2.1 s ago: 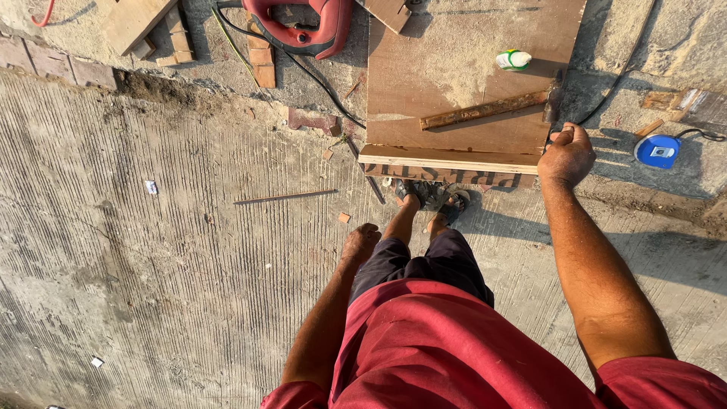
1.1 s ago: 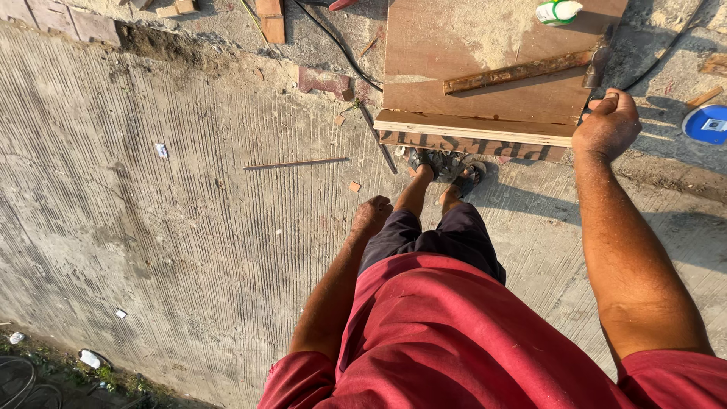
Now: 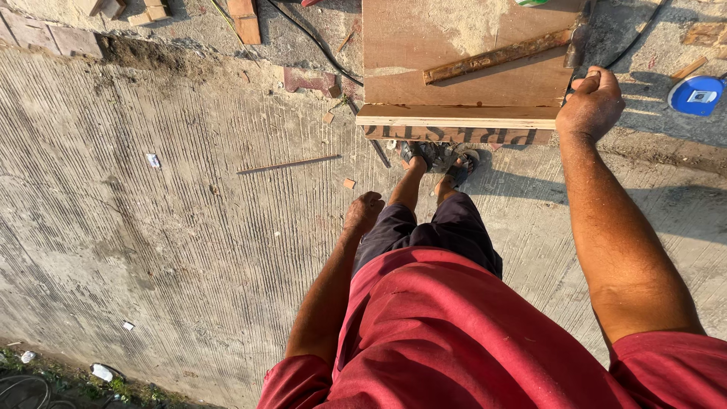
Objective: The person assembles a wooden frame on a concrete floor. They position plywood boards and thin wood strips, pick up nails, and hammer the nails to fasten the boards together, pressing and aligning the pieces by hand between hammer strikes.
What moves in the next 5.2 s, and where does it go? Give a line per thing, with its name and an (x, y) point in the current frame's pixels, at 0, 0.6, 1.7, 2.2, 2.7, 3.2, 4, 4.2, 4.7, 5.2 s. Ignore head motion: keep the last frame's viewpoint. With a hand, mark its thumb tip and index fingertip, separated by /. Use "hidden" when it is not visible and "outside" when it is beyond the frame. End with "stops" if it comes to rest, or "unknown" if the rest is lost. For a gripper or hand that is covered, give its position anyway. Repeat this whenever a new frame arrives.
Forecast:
long narrow plywood strip: (458, 118) (457, 120) (486, 131) (492, 127) (490, 126) (488, 124) (473, 122) (468, 114) stops
left hand: (384, 198)/(382, 193) (391, 202)/(389, 197) (485, 126)/(502, 109) (478, 129)/(498, 107) (484, 126)/(500, 108) (481, 127)/(498, 104) (487, 163)/(490, 110) (422, 215)/(417, 188) (351, 189)/(345, 172) (318, 130)/(315, 111)
right hand: (597, 70)/(587, 69) (602, 70)/(594, 67) (540, 123)/(540, 112) (489, 133)/(502, 117) (489, 131)/(505, 115) (485, 131)/(500, 114) (484, 132)/(504, 113) (499, 157)/(515, 138) (576, 223)/(590, 218) (413, 200)/(421, 181)

